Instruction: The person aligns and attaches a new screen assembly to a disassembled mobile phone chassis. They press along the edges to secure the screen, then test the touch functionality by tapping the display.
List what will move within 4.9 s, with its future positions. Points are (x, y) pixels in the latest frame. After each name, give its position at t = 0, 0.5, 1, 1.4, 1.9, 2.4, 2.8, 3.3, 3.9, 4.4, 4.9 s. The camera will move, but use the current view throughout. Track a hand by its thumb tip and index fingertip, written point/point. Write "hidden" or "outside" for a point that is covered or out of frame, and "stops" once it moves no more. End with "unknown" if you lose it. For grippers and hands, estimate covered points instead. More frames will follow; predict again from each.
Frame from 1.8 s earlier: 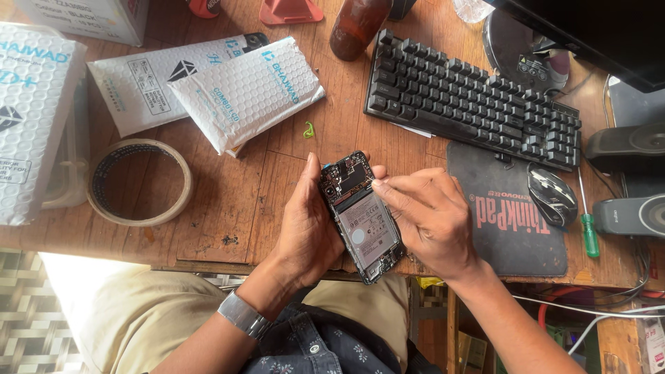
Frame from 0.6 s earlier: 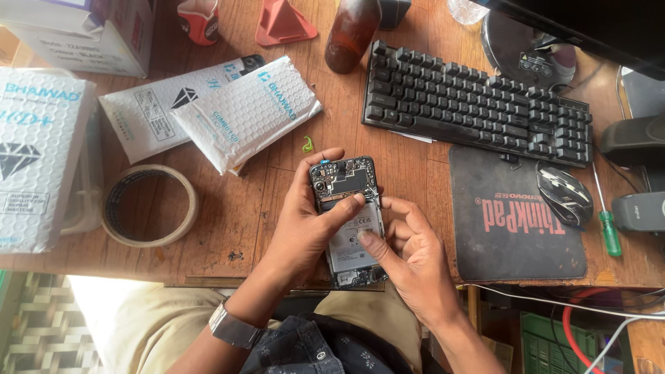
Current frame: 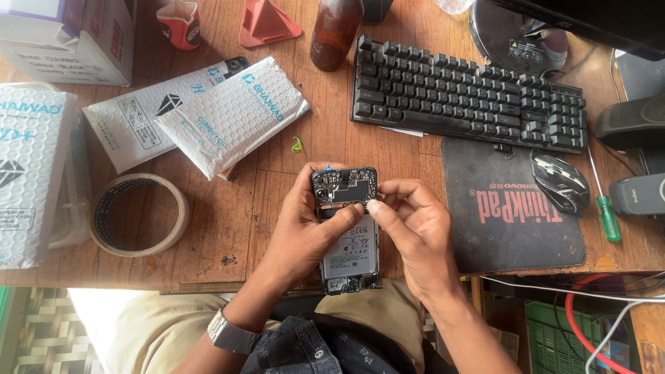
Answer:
left hand: (360, 209)/(348, 175) (356, 206)/(346, 176) (355, 203)/(344, 173) (355, 204)/(344, 172) (354, 205)/(345, 173) (356, 204)/(345, 178) (349, 195)/(346, 174) (348, 194)/(341, 179) (349, 197)/(342, 181) (349, 196)/(326, 177) (351, 200)/(331, 180)
right hand: (376, 209)/(381, 191) (371, 207)/(376, 189) (369, 205)/(371, 187) (365, 207)/(368, 191) (366, 207)/(370, 192) (357, 188)/(360, 183) (364, 181)/(365, 160) (347, 177)/(339, 155) (343, 181)/(329, 164) (337, 189)/(333, 166) (333, 191)/(335, 167)

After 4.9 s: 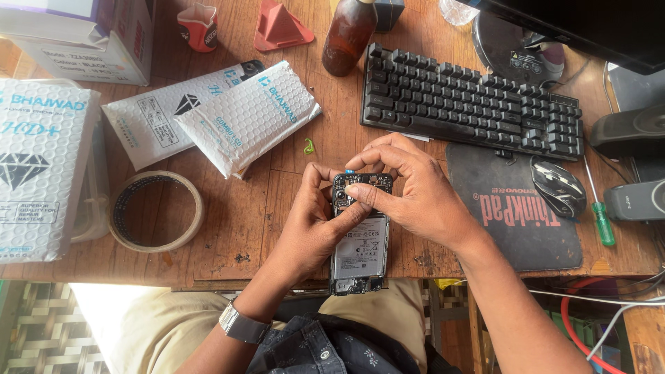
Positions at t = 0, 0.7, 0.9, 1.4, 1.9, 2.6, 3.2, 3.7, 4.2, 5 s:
black smartphone with exposed back and new screen: (361, 234) (362, 234) (362, 233) (360, 233) (358, 228) (355, 224) (364, 207) (354, 189) (355, 195) (360, 203)
left hand: (366, 203)/(346, 184) (365, 205)/(348, 185) (365, 204)/(347, 185) (365, 205)/(344, 185) (360, 195)/(339, 180) (356, 191)/(333, 176) (365, 193)/(350, 166) (366, 196)/(349, 159) (302, 157)/(363, 149) (351, 183)/(355, 156)
right hand: (350, 194)/(351, 170) (351, 193)/(352, 176) (352, 191)/(352, 179) (348, 193)/(348, 175) (404, 194)/(386, 183) (391, 209)/(384, 193) (398, 232)/(392, 219) (390, 246)/(381, 228) (392, 246)/(387, 217) (380, 274)/(364, 226)

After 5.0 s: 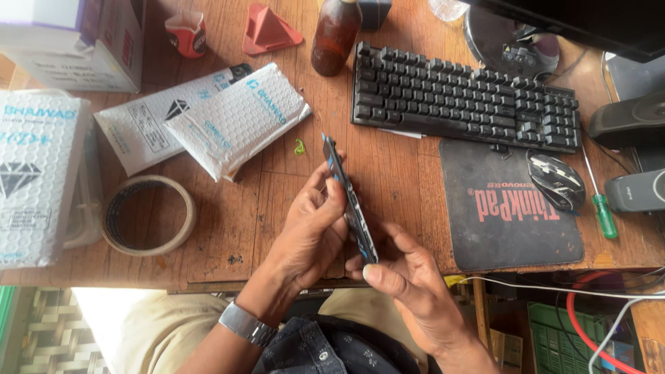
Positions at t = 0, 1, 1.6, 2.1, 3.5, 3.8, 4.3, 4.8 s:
black smartphone with exposed back and new screen: (350, 203) (360, 218) stops
left hand: (338, 183)/(344, 156) (354, 190)/(348, 158) (358, 189)/(349, 161) stops
right hand: (371, 274)/(356, 225) (382, 211)/(369, 203) stops

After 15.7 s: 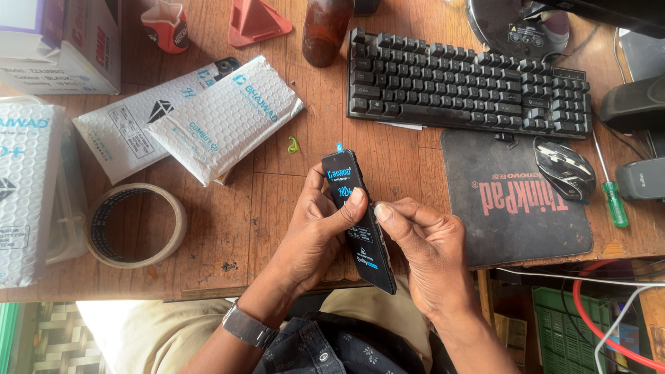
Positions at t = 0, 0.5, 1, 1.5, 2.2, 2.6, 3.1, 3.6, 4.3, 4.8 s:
black smartphone with exposed back and new screen: (359, 221) (359, 222) (359, 222) (358, 221) (361, 214) (361, 213) (362, 213) (344, 207) (336, 201) (336, 198)
left hand: (362, 193)/(350, 161) (361, 194)/(349, 160) (360, 192)/(350, 159) (358, 192)/(347, 160) (364, 181)/(350, 157) (370, 179)/(354, 161) (379, 179)/(352, 162) (318, 163)/(328, 154) (315, 176)/(320, 143) (307, 169)/(318, 140)
right hand: (384, 215)/(374, 212) (384, 214)/(372, 212) (384, 213)/(373, 214) (382, 211)/(371, 208) (391, 204)/(379, 200) (396, 203)/(383, 199) (402, 203)/(391, 200) (373, 210)/(365, 193) (363, 207)/(370, 159) (367, 207)/(369, 165)

